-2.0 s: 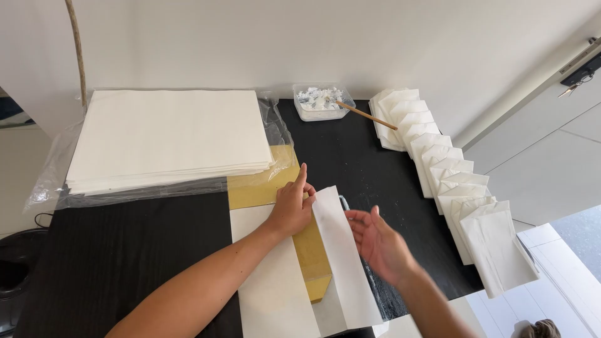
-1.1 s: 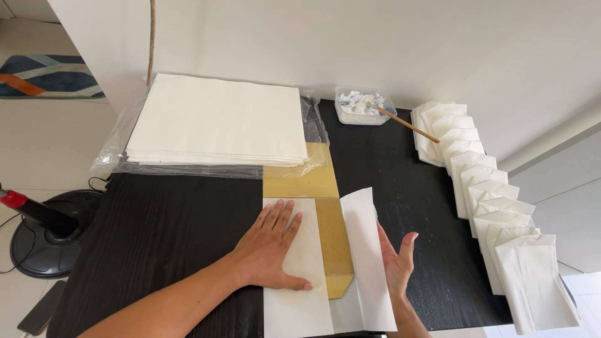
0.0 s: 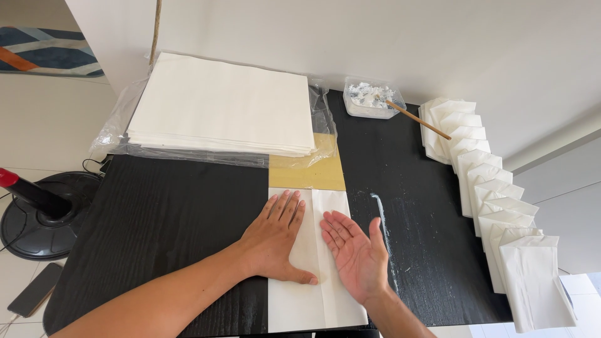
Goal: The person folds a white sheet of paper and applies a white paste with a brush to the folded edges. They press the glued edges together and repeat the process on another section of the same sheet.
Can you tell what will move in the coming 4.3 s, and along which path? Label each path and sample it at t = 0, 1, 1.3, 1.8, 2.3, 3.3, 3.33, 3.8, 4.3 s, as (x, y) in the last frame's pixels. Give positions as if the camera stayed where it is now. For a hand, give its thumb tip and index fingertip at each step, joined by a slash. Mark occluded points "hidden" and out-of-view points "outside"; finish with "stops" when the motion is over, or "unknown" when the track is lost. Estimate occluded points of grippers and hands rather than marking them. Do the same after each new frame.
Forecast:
white paper sheet folded into a bag: (315, 260) (311, 256) (315, 257) (314, 257) (316, 256) (317, 273) (316, 273) (314, 271) (313, 267)
left hand: (317, 282)/(305, 202) (316, 284)/(306, 205) (317, 282)/(307, 205) outside/(310, 263) (312, 326)/(304, 270) (296, 279)/(299, 249) (296, 277)/(297, 246) (311, 299)/(319, 300) (324, 288)/(309, 294)
right hand: (378, 218)/(332, 212) (321, 299)/(317, 255) outside/(321, 303) (337, 330)/(340, 287) (349, 309)/(337, 269) (331, 302)/(338, 259) (334, 300)/(342, 259) (366, 278)/(348, 263) (362, 279)/(345, 262)

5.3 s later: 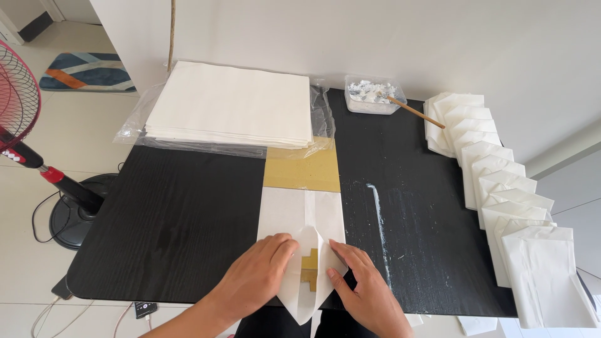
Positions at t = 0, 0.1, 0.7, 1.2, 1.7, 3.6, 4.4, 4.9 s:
white paper sheet folded into a bag: (301, 249) (301, 248) (301, 247) (302, 247) (305, 235) (308, 224) stops
wooden-handled paste brush: (415, 112) (415, 112) (415, 112) (415, 112) (415, 112) (408, 97) (403, 94) (436, 86)
left hand: (287, 256)/(295, 250) (284, 259)/(293, 252) (300, 285)/(303, 233) (308, 304)/(297, 235) (309, 305)/(298, 221) (303, 272)/(301, 248) (303, 272)/(299, 246) unknown
right hand: (330, 269)/(330, 243) (328, 271)/(326, 239) (314, 267)/(311, 237) (302, 298)/(309, 226) (309, 299)/(312, 216) (408, 94)/(403, 96) (403, 89)/(398, 95) (451, 78)/(434, 84)

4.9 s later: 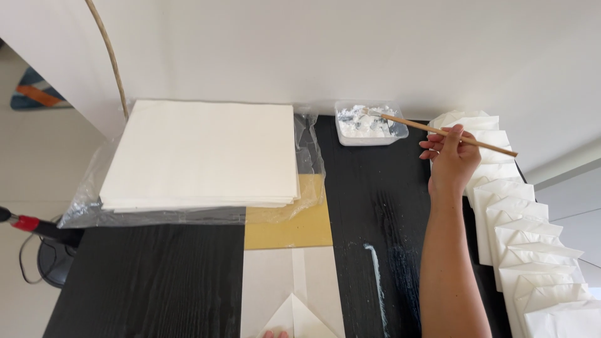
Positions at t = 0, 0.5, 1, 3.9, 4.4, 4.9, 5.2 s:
white paper sheet folded into a bag: (291, 308) (291, 305) outside (277, 330) (288, 323) (288, 325) (290, 331)
wooden-handled paste brush: (443, 133) (463, 139) (441, 265) hidden (346, 253) (311, 324) outside
right hand: (462, 126)/(442, 130) (500, 125)/(467, 136) (472, 245)/(487, 230) unknown

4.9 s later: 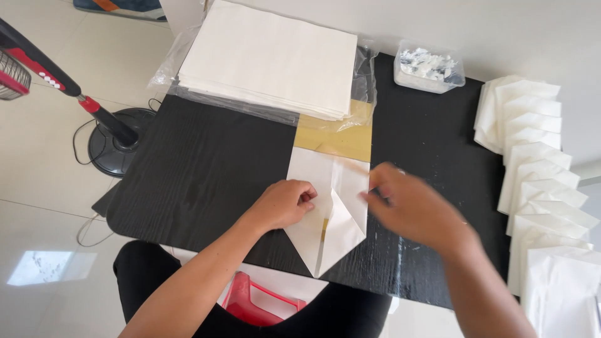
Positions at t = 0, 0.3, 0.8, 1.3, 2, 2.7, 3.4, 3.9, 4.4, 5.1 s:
white paper sheet folded into a bag: (325, 208) (327, 210) (327, 210) (327, 214) (318, 248) (319, 252) (319, 252) (321, 245) (323, 239) (323, 234)
wooden-handled paste brush: (368, 173) (364, 207) (369, 211) (363, 231) (355, 308) (346, 335) outside (350, 327) (354, 307) (362, 285)
yellow cardboard template: (334, 134) (334, 134) (334, 134) (334, 134) (332, 154) stops
left hand: (310, 206)/(312, 199) (312, 207)/(315, 200) (312, 208)/(314, 204) (308, 227)/(313, 225) (291, 288)/(319, 274) (299, 302)/(292, 305) (302, 314)/(289, 314) (305, 298)/(306, 277) (308, 278)/(310, 274) (317, 257)/(313, 257)
right hand: (374, 196)/(374, 190) (339, 213)/(341, 191) (350, 217)/(345, 213) (354, 231)/(344, 228) (340, 305)/(325, 265) (341, 314)/(328, 308) (318, 327)/(323, 310) (333, 303)/(335, 300) (339, 290)/(339, 289) (326, 263)/(346, 286)

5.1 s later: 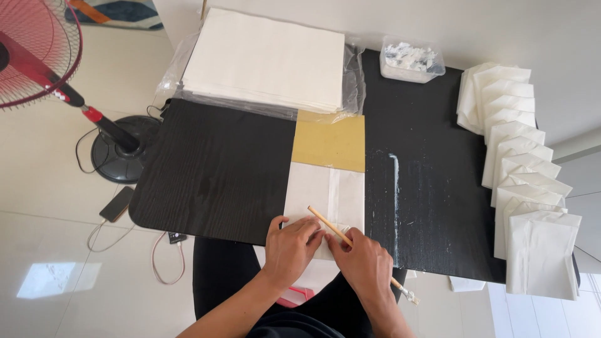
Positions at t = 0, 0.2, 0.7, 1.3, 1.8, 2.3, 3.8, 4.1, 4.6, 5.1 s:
wooden-handled paste brush: (362, 252) (360, 252) (451, 246) (485, 251) (443, 219) (435, 204) (405, 205) (403, 202) (417, 210) (406, 207)
left hand: (321, 230)/(317, 230) (318, 228)/(316, 230) (304, 236)/(315, 227) (312, 219)/(316, 211) (307, 211)/(314, 205) (307, 214)/(312, 208) (310, 215)/(312, 211) stops
right hand: (328, 235)/(348, 254) (329, 235)/(349, 254) (424, 243)/(414, 234) (500, 238)/(453, 225) (411, 214)/(418, 210) (411, 198)/(407, 206) (368, 198)/(369, 202) (363, 204)/(364, 206) (374, 201)/(377, 201) (366, 200)/(368, 202)

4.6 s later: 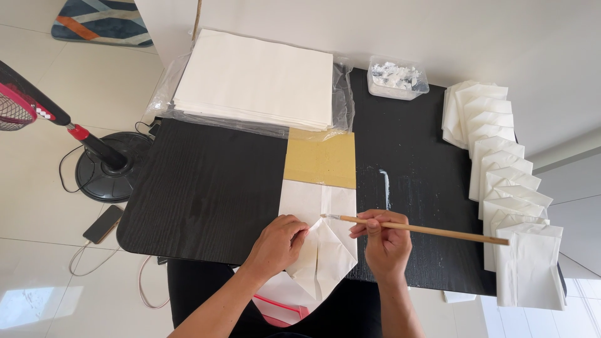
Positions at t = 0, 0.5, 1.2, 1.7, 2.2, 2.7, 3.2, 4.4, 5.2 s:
wooden-handled paste brush: (413, 228) (402, 225) (402, 256) (406, 269) (414, 262) (386, 233) (424, 279) (350, 279) (330, 276)
left hand: (306, 233)/(309, 231) (306, 232)/(309, 233) (305, 232)/(307, 233) (305, 232)/(307, 232) (304, 232)/(306, 235) (304, 232)/(306, 235) (306, 221)/(293, 235) (333, 188)/(329, 214) (330, 188)/(326, 216)
right hand: (371, 219)/(374, 219) (363, 219)/(365, 220) (358, 244)/(367, 245) (358, 250)/(369, 249) (367, 250)/(371, 253) (343, 232)/(347, 233) (372, 254)/(374, 249) (340, 267)/(335, 265) (322, 269)/(322, 265)

